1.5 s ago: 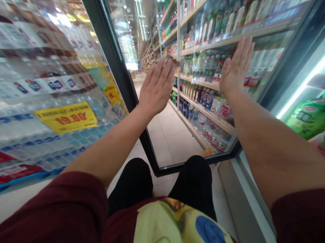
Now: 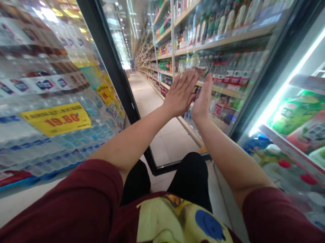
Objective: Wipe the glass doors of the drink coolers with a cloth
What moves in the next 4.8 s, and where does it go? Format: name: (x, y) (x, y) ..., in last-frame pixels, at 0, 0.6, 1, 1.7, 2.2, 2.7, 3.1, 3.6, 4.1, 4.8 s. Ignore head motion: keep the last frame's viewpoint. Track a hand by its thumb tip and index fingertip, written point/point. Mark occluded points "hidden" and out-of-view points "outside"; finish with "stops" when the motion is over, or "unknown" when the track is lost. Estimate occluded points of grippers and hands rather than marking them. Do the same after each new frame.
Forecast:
patterned beige and brown cloth: (200, 76) (180, 96) (206, 78) (192, 14) (230, 28) (202, 53) (206, 57) (222, 27) (179, 33) (184, 36)
left hand: (195, 93)/(200, 75) (176, 88)/(167, 44) (170, 78)/(162, 44) (170, 77)/(164, 45) (175, 86)/(168, 45) (174, 83)/(167, 45) (170, 84)/(168, 46) (174, 82)/(165, 46) (175, 87)/(167, 46) (174, 82)/(163, 48)
right hand: (208, 85)/(214, 66) (180, 94)/(179, 83) (201, 87)/(206, 74) (192, 35)/(195, 13) (217, 45)/(228, 29) (199, 69)/(202, 53) (202, 70)/(206, 57) (207, 51)/(221, 34) (181, 38)/(184, 13) (184, 58)/(183, 38)

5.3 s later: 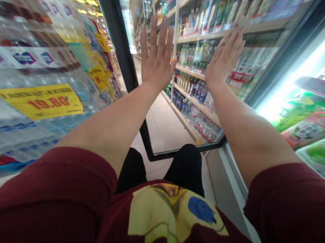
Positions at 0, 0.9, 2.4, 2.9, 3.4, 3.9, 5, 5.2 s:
patterned beige and brown cloth: (238, 28) (204, 33) (222, 30) (225, 19) (196, 14) (189, 17) (201, 39) (232, 36)
left hand: (187, 71)/(178, 28) (182, 60)/(174, 29) (186, 78)/(182, 24) (189, 77)/(181, 25) (184, 66)/(177, 28) (178, 60)/(172, 30) (184, 71)/(175, 29) (185, 72)/(175, 28)
right hand: (221, 49)/(232, 31) (203, 53)/(201, 35) (209, 54)/(214, 36) (214, 44)/(221, 26) (197, 18)/outside (192, 23)/outside (198, 60)/(198, 43) (215, 55)/(224, 39)

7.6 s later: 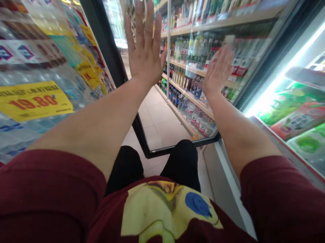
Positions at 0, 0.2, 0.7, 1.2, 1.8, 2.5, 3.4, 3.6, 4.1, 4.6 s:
patterned beige and brown cloth: (227, 45) (200, 54) (207, 68) (211, 50) (203, 9) (211, 77) (202, 47) (169, 51) (166, 38) (164, 2)
left hand: (165, 56)/(161, 13) (167, 56)/(159, 14) (164, 67)/(157, 33) (161, 94)/(159, 71) (160, 93)/(158, 74) (160, 92)/(157, 73) (156, 93)/(154, 73) (154, 93)/(151, 74) (146, 54)/(128, 16) (144, 52)/(128, 18)
right hand: (213, 62)/(221, 48) (197, 74)/(199, 58) (200, 83)/(202, 69) (200, 69)/(205, 54) (195, 38)/(199, 15) (201, 89)/(205, 78) (187, 69)/(190, 50) (169, 68)/(164, 51) (167, 63)/(160, 37) (164, 35)/outside

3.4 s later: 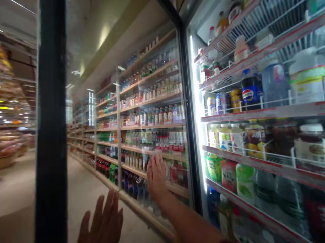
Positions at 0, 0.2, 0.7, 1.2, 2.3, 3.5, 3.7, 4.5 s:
patterned beige and brown cloth: (157, 154) (131, 165) (129, 160) (126, 143) (144, 165) (190, 180) (167, 166) (144, 145)
left hand: (119, 221)/(120, 200) (115, 221)/(115, 201) (109, 182)/(98, 167) (107, 180)/(96, 166) (120, 176)/(110, 162) (125, 178)/(114, 161) (127, 177)/(116, 159) (124, 177)/(112, 162)
right hand: (150, 172)/(149, 158) (133, 179)/(127, 167) (131, 175)/(124, 163) (127, 157)/(122, 144) (143, 178)/(140, 167) (183, 179)/(184, 168) (166, 177)/(167, 168) (147, 158)/(144, 146)

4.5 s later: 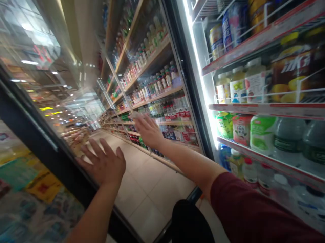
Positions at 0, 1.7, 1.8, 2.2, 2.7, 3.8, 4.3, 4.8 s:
patterned beige and brown cloth: (135, 117) (110, 60) (106, 48) (111, 24) outside hidden outside outside
right hand: (142, 128)/(136, 119) (116, 79)/(105, 61) (111, 61)/(102, 45) (117, 36)/(110, 28) outside unknown

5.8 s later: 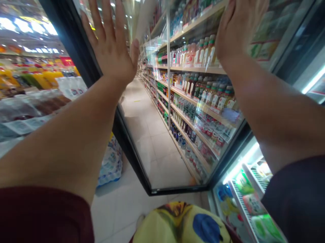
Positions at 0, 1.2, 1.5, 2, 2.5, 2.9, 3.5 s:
patterned beige and brown cloth: hidden outside outside outside (147, 26) outside outside
left hand: (137, 44)/(117, 2) (141, 48)/outside (140, 46)/outside (135, 42)/outside (170, 53)/(156, 12) (181, 27)/(190, 3) (161, 10)/outside
right hand: (238, 2)/outside outside (201, 23)/outside (140, 23)/outside (194, 29)/outside (196, 28)/outside (200, 27)/outside

